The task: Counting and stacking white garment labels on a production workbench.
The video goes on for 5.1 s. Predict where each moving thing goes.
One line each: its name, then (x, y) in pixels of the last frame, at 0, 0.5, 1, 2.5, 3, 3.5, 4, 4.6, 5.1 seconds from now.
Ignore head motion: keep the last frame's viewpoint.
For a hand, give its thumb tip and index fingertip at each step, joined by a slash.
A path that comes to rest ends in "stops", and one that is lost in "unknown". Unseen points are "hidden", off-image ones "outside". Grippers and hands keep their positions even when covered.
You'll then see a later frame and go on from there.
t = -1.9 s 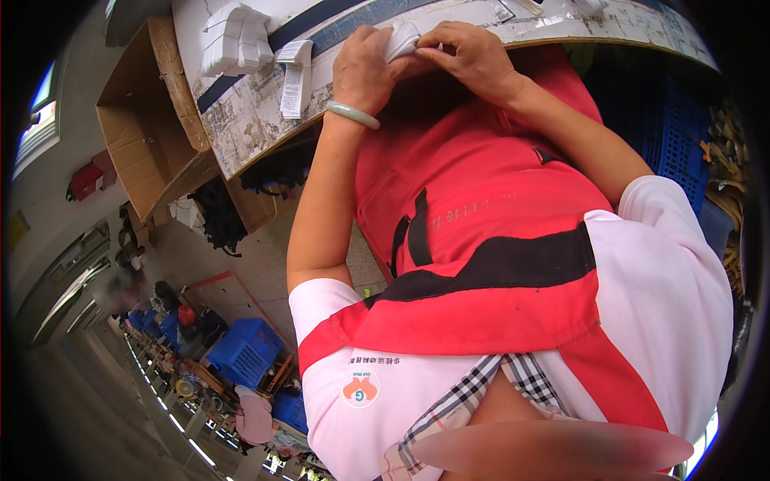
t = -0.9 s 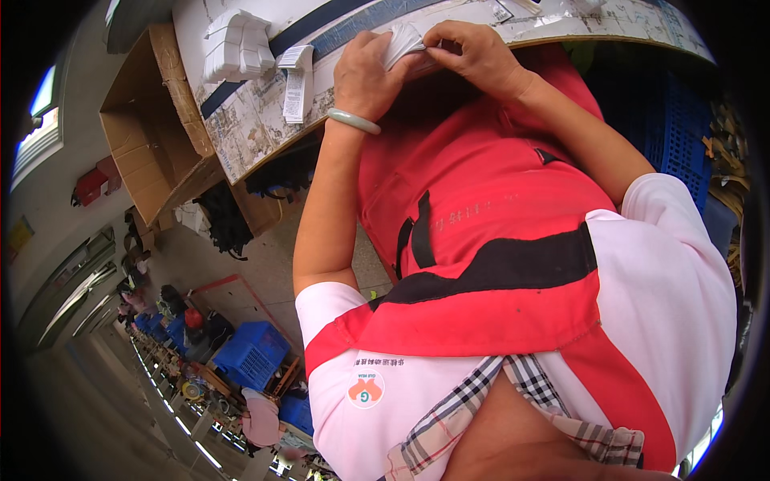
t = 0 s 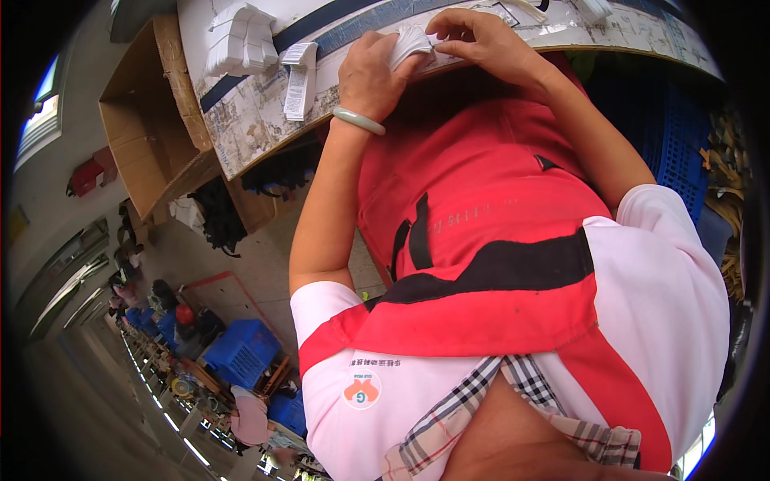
stack of white garment labels: (410, 43) (410, 45) (410, 46) (329, 110) (327, 86) (330, 94) (336, 90) (363, 107) (376, 90)
small stack of white garment labels: (300, 79) (300, 79) (300, 79) (301, 72) (312, 49) (340, 63) (351, 55) (385, 80) (381, 57)
pale rubber band: hidden hidden hidden hidden hidden (344, 44) (360, 13) outside outside
left hand: (422, 58)/(401, 42) (421, 60)/(401, 38) (417, 60)/(399, 38) (341, 107)/(331, 95) (338, 85)/(335, 72) (315, 77)/(330, 57) (306, 71)/(340, 50) (354, 80)/(373, 67) (389, 79)/(387, 66)
right hand: (439, 45)/(434, 32) outside outside (311, 66)/(296, 26) (322, 51)/(311, 20) (349, 45)/(349, 36) (357, 5)/outside outside (392, 44)/(365, 27)

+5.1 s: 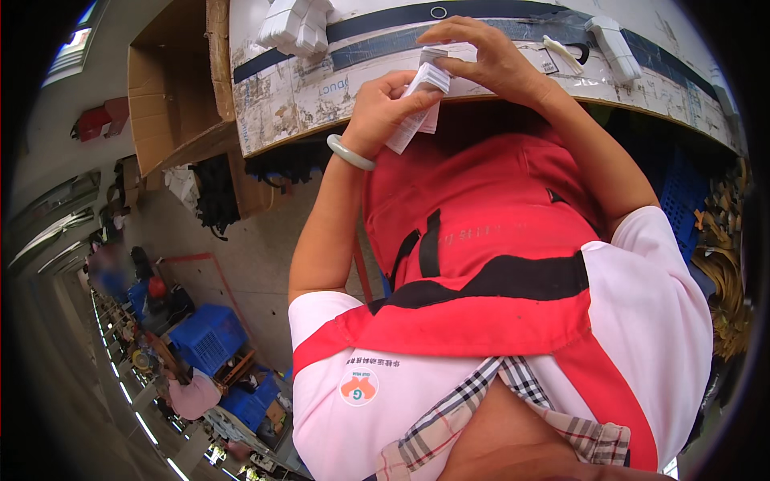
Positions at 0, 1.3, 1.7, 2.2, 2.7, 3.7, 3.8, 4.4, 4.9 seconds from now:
stack of white garment labels: (416, 102) (413, 82) (419, 75) (421, 70) (426, 61) (437, 64) stops
left hand: (433, 95)/(431, 82) (429, 51)/(415, 34) (423, 58)/(413, 40) (421, 54)/(413, 51) (431, 80)/(416, 50) (432, 85)/(431, 45) stops
right hand: (442, 63)/(422, 41) (445, 89)/(432, 58) (447, 75)/(441, 49) (444, 72)/(440, 42) (447, 73)/(435, 37) (451, 83)/(435, 31) (455, 84)/(437, 33) (458, 18)/(449, 10) (433, 2)/(408, 0)

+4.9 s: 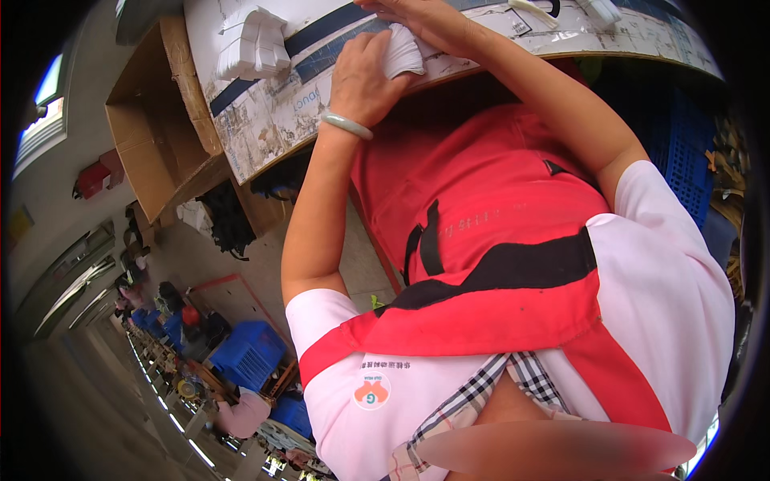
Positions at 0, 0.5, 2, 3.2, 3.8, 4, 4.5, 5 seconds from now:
stack of white garment labels: (403, 52) (399, 53) (399, 57) (401, 56) (404, 53) (383, 44) (372, 86) (401, 121)
pale rubber band: hidden hidden hidden hidden (391, 1) (396, 2) (395, 39) (413, 74)
left hand: (403, 75)/(388, 33) (403, 76)/(384, 34) (406, 69)/(382, 33) (406, 73)/(384, 36) (411, 69)/(390, 40) (401, 60)/(373, 32) (376, 85)/(385, 52) (415, 130)/(408, 83)
right hand: outside (354, 0)/(330, 23) (419, 101)/(360, 31) (417, 87)/(365, 34) (400, 7)/outside (398, 7)/(398, 2) (394, 32)/(397, 39) (417, 83)/(429, 86)

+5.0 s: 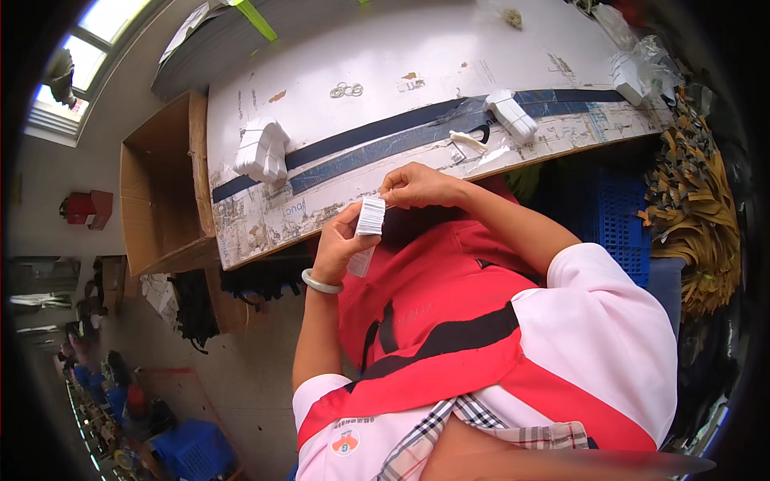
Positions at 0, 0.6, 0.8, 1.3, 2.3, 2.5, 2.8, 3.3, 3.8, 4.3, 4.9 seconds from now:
stack of white garment labels: (367, 231) (363, 210) (366, 209) (383, 215) (377, 216) (382, 219) (386, 210) (340, 210) (378, 174) (394, 168) (363, 159)
pale rubber band: (379, 196) (363, 188) (368, 191) (382, 198) (371, 216) (375, 216) (374, 196) (328, 199) hidden hidden hidden
pale rubber band: hidden hidden hidden hidden hidden hidden hidden hidden hidden (360, 89) (366, 120)
left hand: (377, 237)/(375, 202) (378, 201)/(362, 179) (377, 200)/(367, 182) (389, 231)/(377, 198) (392, 219)/(371, 196) (396, 224)/(377, 203) (384, 205)/(377, 188) (325, 210)/(325, 185) (370, 196)/(360, 155) (386, 186)/(380, 155) (363, 168)/(366, 149)
right hand: (381, 202)/(390, 206) (371, 202)/(361, 191) (363, 206)/(352, 202) (383, 186)/(365, 174) (393, 227)/(385, 219) (395, 208)/(386, 200) (393, 218)/(388, 176) (368, 227)/(365, 196) (394, 184)/(379, 155) (363, 92)/(363, 89) (370, 146)/(367, 147)

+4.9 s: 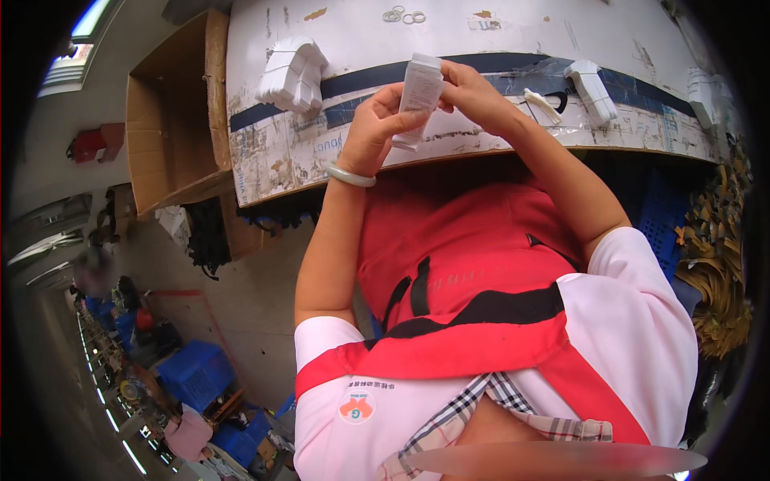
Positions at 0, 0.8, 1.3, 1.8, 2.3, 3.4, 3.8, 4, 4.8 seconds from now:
stack of white garment labels: (417, 99) (418, 146) (418, 129) (419, 124) (427, 123) (601, 84) (604, 93) stops
pale rubber band: (424, 54) (436, 132) (424, 135) (411, 123) (428, 121) (603, 85) (610, 93) stops
left hand: (423, 115)/(426, 89) (421, 167)/(407, 136) (426, 148)/(406, 119) (424, 139)/(402, 111) (418, 142)/(409, 107) (393, 132)/(393, 119) (391, 137)/(393, 123) (389, 136)/(392, 121) (369, 135)/(371, 115)
right hand: (429, 85)/(424, 86) (462, 134)/(438, 132) (446, 162)/(435, 152) (439, 165)/(425, 143) (436, 138)/(413, 100) (594, 86)/(620, 71) (625, 111)/(632, 101) (621, 114)/(625, 103) (616, 114)/(612, 108)

